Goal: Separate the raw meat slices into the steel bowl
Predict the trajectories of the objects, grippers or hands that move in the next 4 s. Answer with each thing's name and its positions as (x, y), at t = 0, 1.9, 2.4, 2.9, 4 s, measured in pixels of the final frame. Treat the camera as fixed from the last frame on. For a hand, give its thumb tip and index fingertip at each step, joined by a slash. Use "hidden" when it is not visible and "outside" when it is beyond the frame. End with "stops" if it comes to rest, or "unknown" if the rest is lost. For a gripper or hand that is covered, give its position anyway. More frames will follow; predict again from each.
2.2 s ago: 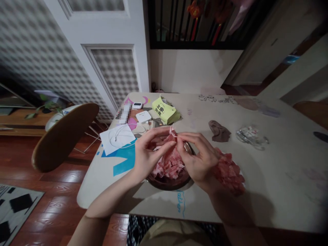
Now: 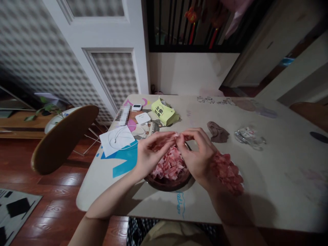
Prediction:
raw meat slice: (175, 137) (171, 145) (173, 142) (154, 139) (169, 137)
right hand: (183, 135)/(181, 138) (178, 161)/(172, 153) (182, 148)/(183, 137) (170, 140)/(168, 136) (174, 143)/(173, 132)

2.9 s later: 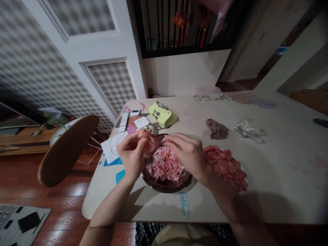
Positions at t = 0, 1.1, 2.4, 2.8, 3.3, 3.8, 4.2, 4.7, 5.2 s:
raw meat slice: (149, 142) (164, 138) (160, 142) (160, 145) (157, 137) (160, 141) (164, 139) (163, 139) (161, 137)
left hand: (146, 136)/(144, 133) (161, 141)/(164, 135) (166, 147)/(159, 126) (165, 148)/(162, 129) (153, 140)/(149, 122) (160, 143)/(154, 122) (155, 139)/(151, 134) (160, 144)/(163, 137) (155, 148)/(162, 140)
right hand: (166, 142)/(163, 138) (168, 144)/(166, 134) (169, 144)/(166, 141) (170, 144)/(166, 145) (180, 139)/(174, 142) (166, 145)/(163, 138) (169, 145)/(165, 138) (169, 148)/(163, 139) (167, 150)/(159, 139)

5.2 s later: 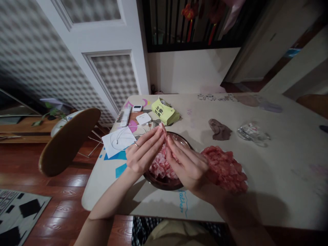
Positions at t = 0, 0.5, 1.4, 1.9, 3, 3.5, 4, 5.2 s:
left hand: (158, 145)/(167, 138) (160, 146)/(166, 137) (155, 141)/(166, 140) (157, 142)/(165, 137) (160, 136)/(161, 135) (162, 133)/(158, 124) (157, 132)/(157, 126) (164, 141)/(168, 135)
right hand: (170, 148)/(164, 136) (170, 149)/(165, 138) (171, 149)/(164, 140) (170, 150)/(162, 139) (175, 140)/(171, 131) (171, 140)/(166, 132) (166, 143)/(167, 134) (171, 143)/(168, 134)

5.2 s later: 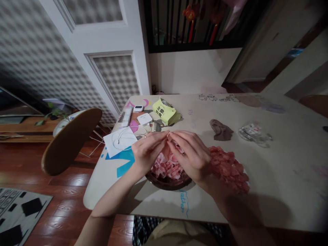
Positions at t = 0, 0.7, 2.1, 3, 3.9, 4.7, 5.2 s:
raw meat slice: (169, 138) (171, 142) (180, 162) (179, 164) (182, 164) (179, 165) (179, 163)
small lean piece of raw meat: hidden hidden hidden (184, 162) (233, 160) hidden hidden
left hand: (166, 141)/(170, 135) (167, 142)/(172, 140) (180, 157)/(178, 161) (179, 161)/(179, 164) (174, 161)/(181, 164) (175, 160)/(182, 163) (178, 162)/(183, 161)
right hand: (173, 143)/(170, 134) (178, 145)/(172, 138) (186, 163)/(186, 162) (188, 164)/(183, 161) (236, 165)/(236, 162) (211, 167)/(210, 163) (184, 163)/(181, 159)

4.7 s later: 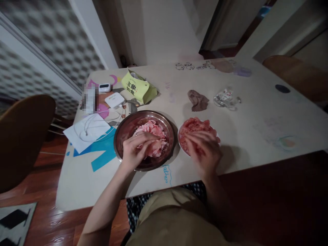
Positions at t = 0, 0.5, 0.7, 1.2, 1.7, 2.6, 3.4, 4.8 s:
raw meat slice: (156, 145) (155, 143) (156, 143) (157, 145) (158, 144) (138, 136) hidden hidden
left hand: (151, 141)/(158, 141) (154, 142)/(160, 140) (154, 142)/(160, 140) (153, 143)/(161, 143) (151, 143)/(161, 142) (134, 131)/(137, 129) (147, 136)/(150, 133) (154, 147)/(150, 139)
right hand: (188, 139)/(186, 136) (159, 141)/(156, 138) (161, 141)/(156, 140) (164, 141)/(161, 143) (199, 133)/(200, 132) (162, 142)/(151, 134) (150, 139)/(151, 130) (159, 141)/(155, 135)

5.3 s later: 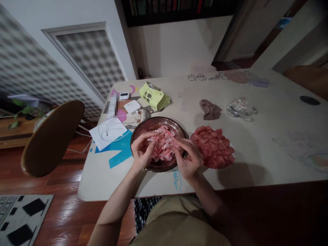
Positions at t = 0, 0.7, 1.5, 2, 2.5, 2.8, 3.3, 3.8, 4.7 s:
steel bowl of meat slices: (159, 143) (157, 143) (170, 168) stops
raw meat slice: (171, 142) (175, 149) (191, 166) (202, 187) (191, 187) (184, 177) (188, 179) (192, 180) (192, 188)
left hand: (155, 141)/(157, 135) (145, 129)/(143, 120) (151, 176)/(142, 164) (198, 199)/(201, 183) (194, 194)/(194, 179) (187, 180)/(183, 170) (186, 183)/(186, 181) (184, 187)/(189, 191) (192, 188)/(189, 179)
right hand: (175, 147)/(173, 141) (174, 150)/(171, 146) (193, 168)/(191, 165) (202, 188)/(204, 182) (202, 187)/(196, 195) (192, 179)/(188, 180) (199, 179)/(189, 180) (201, 176)/(195, 177) (202, 190)/(201, 192)

